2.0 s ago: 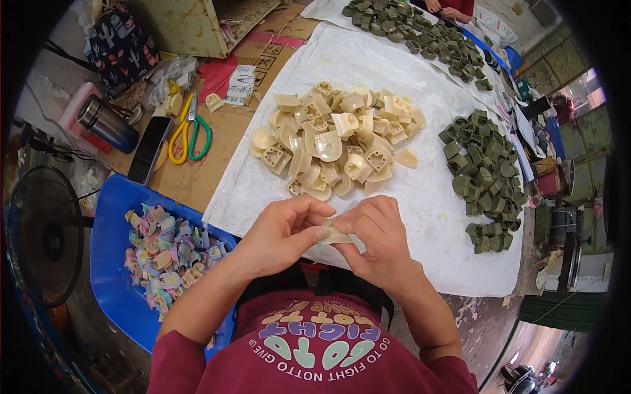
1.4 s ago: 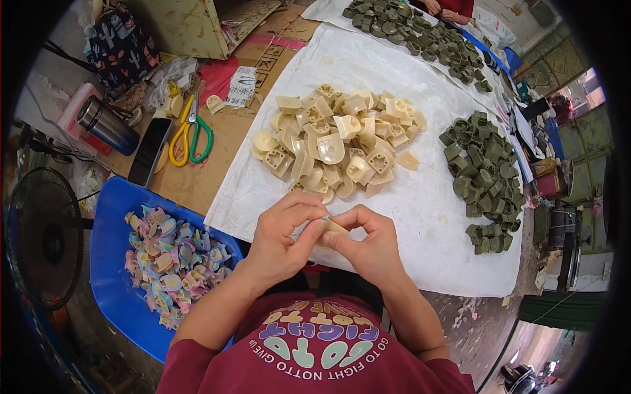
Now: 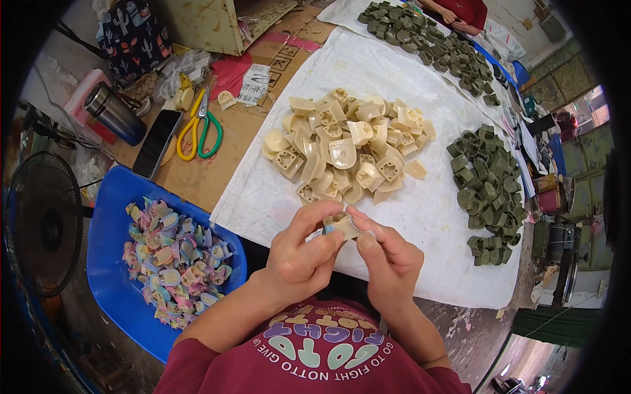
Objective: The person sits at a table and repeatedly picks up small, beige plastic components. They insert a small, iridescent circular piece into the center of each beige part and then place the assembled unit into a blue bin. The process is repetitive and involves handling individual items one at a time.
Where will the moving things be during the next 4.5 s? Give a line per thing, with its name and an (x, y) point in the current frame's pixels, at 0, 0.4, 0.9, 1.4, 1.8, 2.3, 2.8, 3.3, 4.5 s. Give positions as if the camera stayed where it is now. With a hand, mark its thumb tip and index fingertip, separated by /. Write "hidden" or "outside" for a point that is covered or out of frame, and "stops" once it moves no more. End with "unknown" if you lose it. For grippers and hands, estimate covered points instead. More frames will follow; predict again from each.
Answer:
beige plastic heel piece: (344, 228) (338, 231) (336, 229) (337, 231) (336, 222) (344, 232) (346, 241) (341, 222) (181, 233)
green-yellow iridescent strip: (329, 227) (328, 229) (332, 223) (342, 224) (339, 212) (351, 234) (336, 252) (343, 237) hidden
left hand: (334, 239)/(341, 234) (339, 231)/(336, 223) (338, 231)/(333, 206) (327, 216)/(335, 185) (330, 210)/(330, 180) (344, 254)/(331, 169) (331, 252)/(346, 213) (352, 235)/(335, 209) (189, 225)/(184, 227)
right hand: (358, 240)/(355, 220) (345, 233)/(349, 225) (352, 226)/(357, 222) (342, 237)/(334, 207) (332, 233)/(330, 204) (349, 242)/(347, 199) (363, 234)/(351, 222) (363, 217)/(350, 202) (315, 248)/(320, 240)

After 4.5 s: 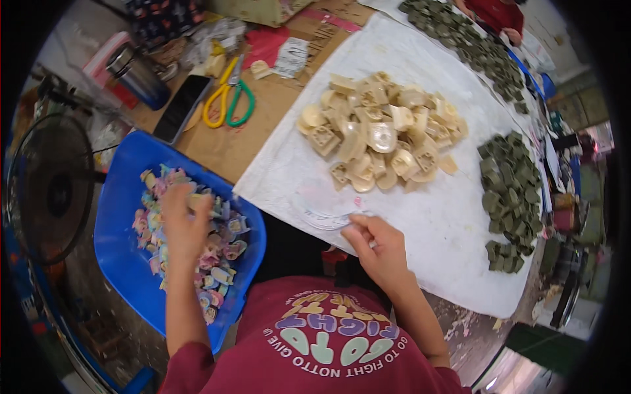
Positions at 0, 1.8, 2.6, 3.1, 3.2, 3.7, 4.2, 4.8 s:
beige plastic heel piece: (448, 164) (448, 164) (448, 164) (448, 164) (448, 164) (448, 164) (448, 164) (450, 199)
pink iridescent strip: (357, 221) (347, 221) (360, 214) (372, 229) (367, 237) (323, 196) (344, 210) (347, 191)
left hand: (210, 196)/(205, 197) (363, 220)/(371, 200) (359, 214)/(361, 191) (379, 239)/(386, 207) (378, 239)/(390, 209) (327, 189)/(337, 176) (346, 205)/(361, 197) (349, 188)/(357, 180)
right hand: (344, 232)/(349, 224) (388, 218)/(386, 213) (380, 222)/(389, 223) (389, 222)/(386, 220) (388, 220)/(387, 219) (413, 210)/(413, 210) (387, 210)/(384, 211) (441, 200)/(441, 190)

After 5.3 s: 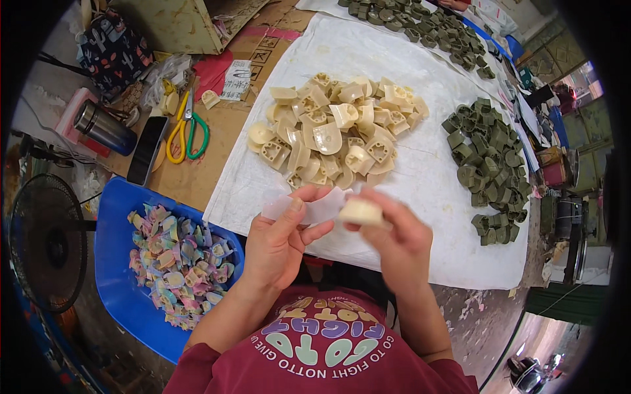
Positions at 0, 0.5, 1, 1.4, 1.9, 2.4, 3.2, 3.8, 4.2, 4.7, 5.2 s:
beige plastic heel piece: (361, 212) (328, 245) (333, 231) (333, 230) (327, 243) (336, 222) (344, 256) (333, 228) (336, 238) (346, 204) (328, 231)
pink iridescent strip: (308, 208) (315, 218) (322, 213) (322, 219) (318, 253) (327, 208) (356, 233) (331, 224) (327, 222) (338, 203) (328, 249)
left hand: (298, 200)/(314, 187) (305, 217)/(330, 195) (312, 216)/(331, 206) (316, 224)/(328, 224) (325, 235)/(329, 228) (322, 215)/(329, 211) (327, 270)/(328, 263) (331, 241)/(334, 233) (336, 230)/(332, 220) (335, 218)/(339, 194) (317, 203)/(329, 180)
right hand: (360, 221)/(363, 193) (340, 249)/(346, 233) (349, 244)/(350, 223) (344, 245)/(343, 226) (335, 246)/(336, 230) (334, 232)/(340, 220) (372, 241)/(356, 208) (350, 237)/(347, 224) (349, 231)/(348, 228) (355, 225)/(356, 213) (333, 224)/(319, 203)

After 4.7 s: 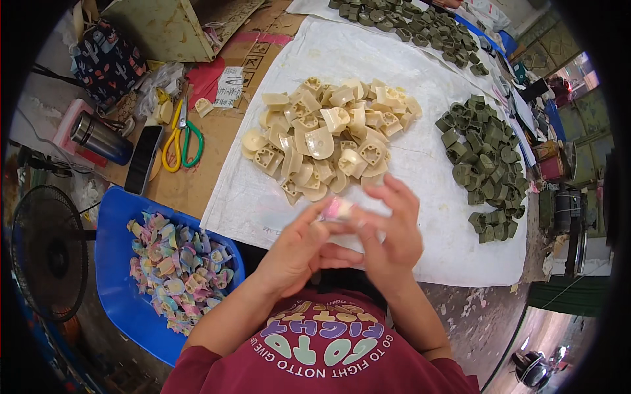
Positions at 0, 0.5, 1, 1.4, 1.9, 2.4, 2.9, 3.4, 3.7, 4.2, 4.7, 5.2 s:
beige plastic heel piece: (339, 209) (320, 236) (320, 221) (314, 219) (321, 233) (305, 212) (310, 205) (314, 201) (259, 253) hidden hidden hidden
pink iridescent strip: (332, 208) (323, 254) (307, 215) (314, 219) (309, 222) (305, 225) (311, 214) (315, 190) (260, 267) hidden hidden hidden
blue iridescent strip: hidden hidden hidden hidden hidden hidden hidden hidden hidden hidden (330, 191) (343, 167)
left hand: (329, 223)/(333, 198) (311, 208)/(323, 185) (314, 214)/(314, 171) (326, 242)/(291, 165) (319, 236)/(333, 210) (319, 222)/(315, 195) (326, 215)/(316, 189) (309, 212)/(296, 175) (218, 209)/(259, 223) (240, 247)/(231, 238) (286, 250)/(276, 230) (322, 161)/(337, 155)
right hand: (349, 229)/(349, 218) (327, 228)/(314, 208) (315, 240)/(315, 200) (334, 212)/(319, 199) (328, 225)/(316, 228) (318, 200)/(309, 200) (326, 205)/(318, 198) (329, 205)/(313, 215) (274, 252)/(278, 270) (288, 223)/(293, 217) (345, 210)/(349, 208) (377, 181)/(387, 148)

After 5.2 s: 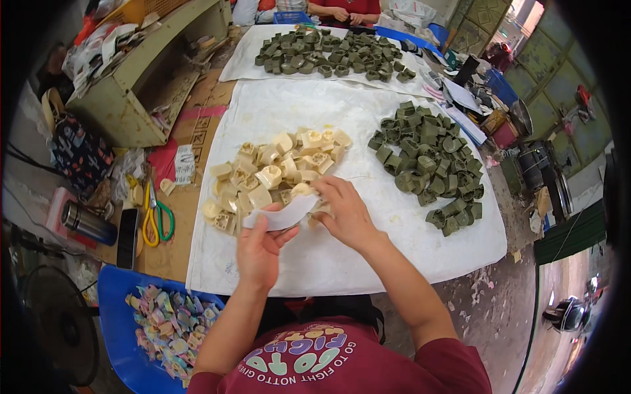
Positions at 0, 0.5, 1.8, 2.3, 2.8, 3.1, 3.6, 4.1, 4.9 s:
beige plastic heel piece: hidden (318, 212) (295, 195) (280, 259) (282, 260) (281, 260) (275, 248) (288, 243) (285, 247)
blue iridescent strip: (283, 214) (317, 199) (280, 171) (263, 224) (259, 240) (254, 241) (252, 242) (277, 245) (272, 241)
left hand: (263, 214)/(277, 205) (306, 194)/(310, 179) (263, 166)/(285, 161) (251, 221)/(263, 210) (241, 244)/(265, 225) (239, 243)/(266, 225) (252, 243)/(264, 232) (271, 246)/(279, 237) (268, 245)/(274, 237)
right hand: (321, 215)/(320, 185) (310, 229)/(322, 199) (305, 209)/(299, 180) (282, 264)/(276, 237) (295, 262)/(284, 248) (294, 261)/(284, 248) (295, 253)/(282, 235) (299, 249)/(290, 233) (282, 253)/(283, 238)

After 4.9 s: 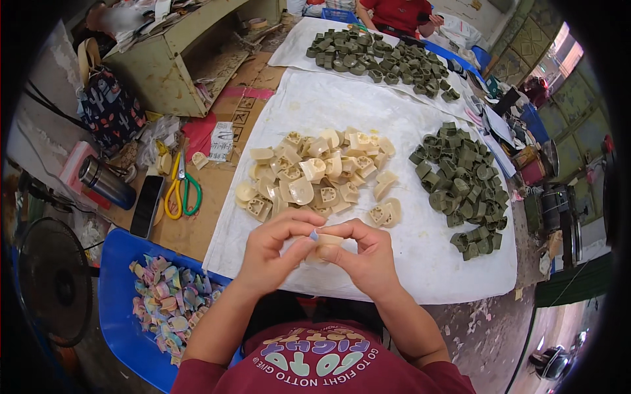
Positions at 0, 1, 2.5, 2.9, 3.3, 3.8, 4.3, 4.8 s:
beige plastic heel piece: (326, 245) (336, 269) (320, 237) (317, 246) (312, 260) (331, 267) (333, 280) (335, 282)
blue iridescent strip: (314, 236) (350, 253) (312, 239) (317, 258) (316, 270) (324, 265) (326, 290) (334, 294)
left hand: (311, 240)/(319, 233) (320, 282)/(327, 274) (319, 241)/(313, 228) (294, 225)/(314, 204) (305, 229)/(308, 200) (321, 286)/(309, 209) (318, 290)/(342, 256) (337, 291)/(326, 272)
right hand: (322, 251)/(324, 235) (364, 255)/(346, 246) (334, 233)/(332, 228) (324, 252)/(323, 222) (313, 255)/(302, 224) (329, 278)/(316, 242) (346, 269)/(334, 258) (355, 272)/(340, 258)

